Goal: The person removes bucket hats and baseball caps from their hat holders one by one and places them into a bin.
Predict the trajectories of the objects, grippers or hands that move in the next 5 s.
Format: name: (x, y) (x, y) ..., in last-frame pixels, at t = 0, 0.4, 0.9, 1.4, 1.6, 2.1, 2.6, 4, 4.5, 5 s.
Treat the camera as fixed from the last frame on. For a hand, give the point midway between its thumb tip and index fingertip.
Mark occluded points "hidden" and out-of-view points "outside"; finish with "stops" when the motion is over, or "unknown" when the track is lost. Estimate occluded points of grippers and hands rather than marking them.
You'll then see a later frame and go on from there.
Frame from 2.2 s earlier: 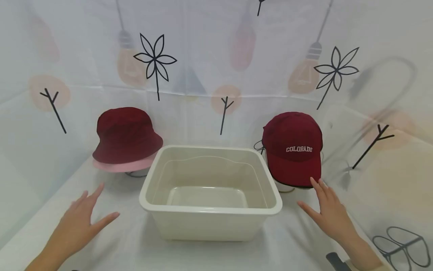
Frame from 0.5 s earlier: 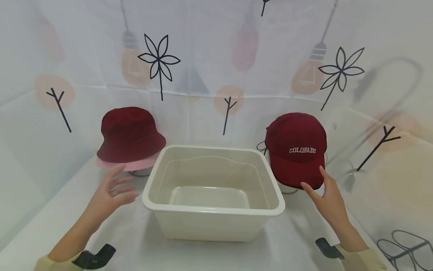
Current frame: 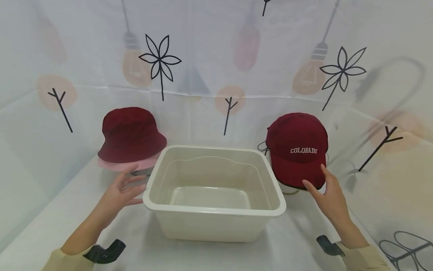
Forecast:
left hand: (146, 176) (151, 176) (156, 176) stops
right hand: (322, 173) (321, 171) (322, 168) (324, 163) (324, 160) (328, 156) (330, 152) (334, 136) (331, 131) (329, 131)

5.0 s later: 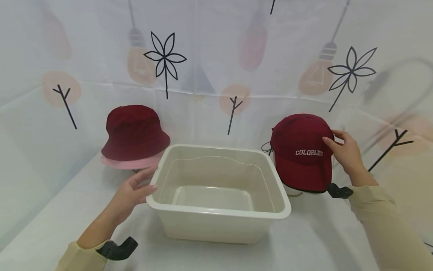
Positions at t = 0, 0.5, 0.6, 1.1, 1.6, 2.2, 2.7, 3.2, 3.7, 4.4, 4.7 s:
red Colorado baseball cap: (302, 151) (302, 152) (302, 152) (301, 152) (303, 151) (306, 147) (310, 139) (308, 134) (303, 130) (290, 127) (282, 128)
right hand: (336, 133) (337, 138) (338, 138) (336, 139) (339, 136) (345, 130) (352, 121) (352, 113) (350, 105) (338, 102) (330, 102)

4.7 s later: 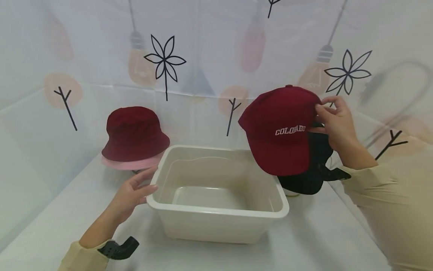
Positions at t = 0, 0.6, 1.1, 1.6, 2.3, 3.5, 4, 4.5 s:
red Colorado baseball cap: (279, 129) (261, 132) (245, 136) (231, 144) (217, 161) (210, 181) (208, 184) (202, 193)
right hand: (326, 103) (304, 104) (289, 107) (274, 114) (254, 127) (226, 151) (220, 158) (214, 161)

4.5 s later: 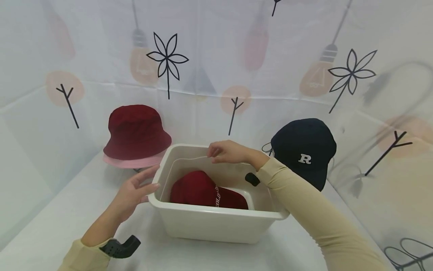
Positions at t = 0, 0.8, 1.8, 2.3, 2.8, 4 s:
right hand: (216, 161) (210, 180) (201, 193) (199, 187) (200, 179) (214, 157)

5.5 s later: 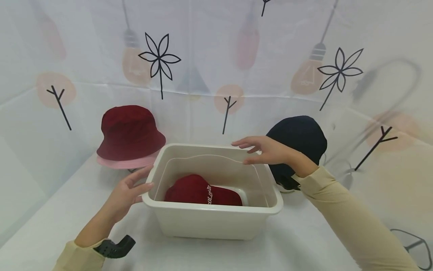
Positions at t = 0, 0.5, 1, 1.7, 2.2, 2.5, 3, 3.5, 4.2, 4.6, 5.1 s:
right hand: (244, 154) (255, 158) (265, 160) (276, 162) (283, 165) (287, 165) (295, 164) (301, 163) (310, 158) (316, 155) (323, 150)

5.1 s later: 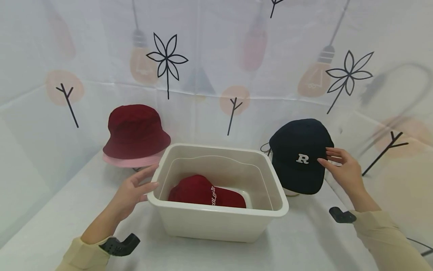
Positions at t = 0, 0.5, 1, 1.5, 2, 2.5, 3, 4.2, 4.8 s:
right hand: (331, 154) (335, 148) (333, 142) (331, 141) (333, 143) (332, 143) (333, 140) (337, 129) (338, 124)

